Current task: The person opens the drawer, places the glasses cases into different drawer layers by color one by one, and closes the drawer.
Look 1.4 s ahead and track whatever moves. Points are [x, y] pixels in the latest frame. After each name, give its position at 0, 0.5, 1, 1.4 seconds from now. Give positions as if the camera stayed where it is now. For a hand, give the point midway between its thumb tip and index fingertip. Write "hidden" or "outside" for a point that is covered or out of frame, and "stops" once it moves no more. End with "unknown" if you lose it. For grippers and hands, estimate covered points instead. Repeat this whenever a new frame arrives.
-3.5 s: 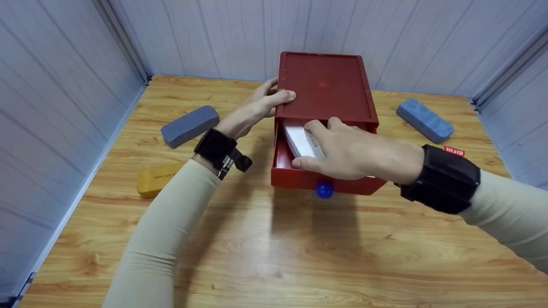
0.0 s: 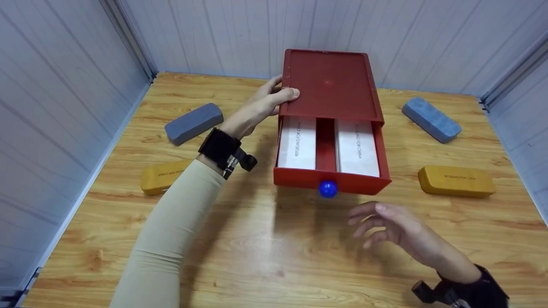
right hand: [360, 208] [327, 198] [322, 184] [320, 180]

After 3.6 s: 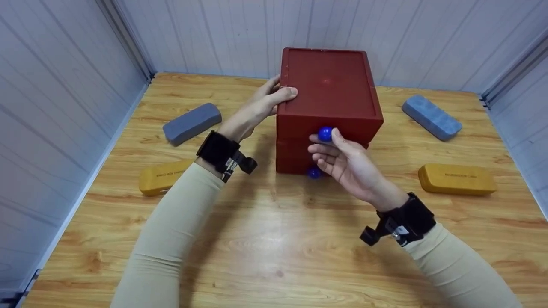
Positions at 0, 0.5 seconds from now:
right hand: [321, 132] [325, 152]

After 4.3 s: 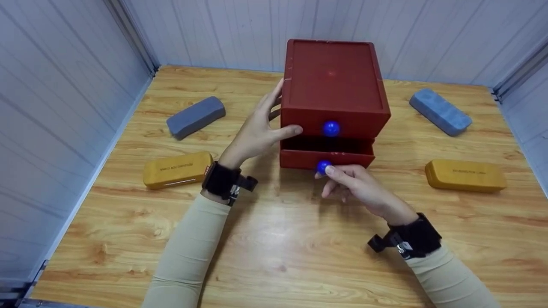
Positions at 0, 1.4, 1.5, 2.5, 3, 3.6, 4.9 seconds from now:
red drawer with blue knob: [326, 155] [327, 168] [327, 169] [327, 174] stops
right hand: [319, 173] [321, 202] [321, 203] [321, 217] [320, 222] [328, 232] [457, 171]

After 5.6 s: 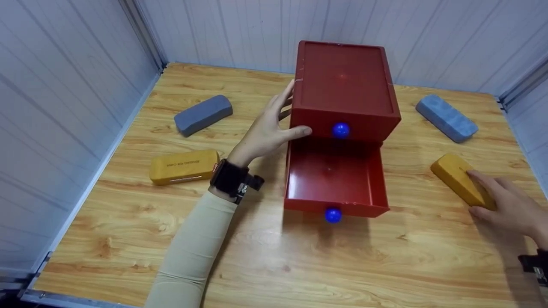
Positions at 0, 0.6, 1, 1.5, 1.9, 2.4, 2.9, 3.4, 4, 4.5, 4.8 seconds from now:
yellow glasses case: [464, 182] [458, 180] [446, 174] [430, 172] [409, 178] [372, 175] [348, 170] [350, 164] [353, 166] stops
right hand: [468, 187] [458, 183] [443, 177] [432, 179] [411, 188] [372, 182] [344, 172] [344, 166] [349, 170] [350, 174] [348, 176]

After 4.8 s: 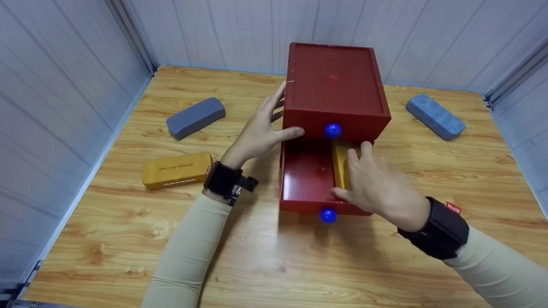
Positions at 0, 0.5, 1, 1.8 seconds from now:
right hand: [341, 175] [345, 165] [388, 133] [381, 112]

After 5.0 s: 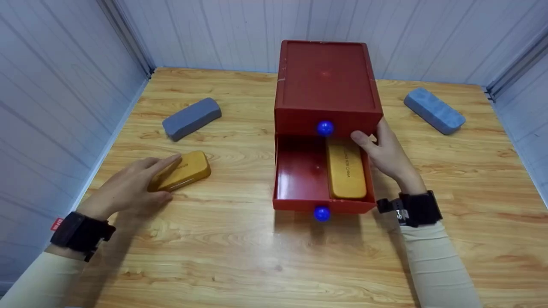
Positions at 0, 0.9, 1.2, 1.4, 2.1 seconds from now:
yellow glasses case: [177, 173] [192, 176] [209, 171] [220, 168] [267, 167]
left hand: [172, 175] [188, 181] [204, 179] [214, 176] [262, 174]

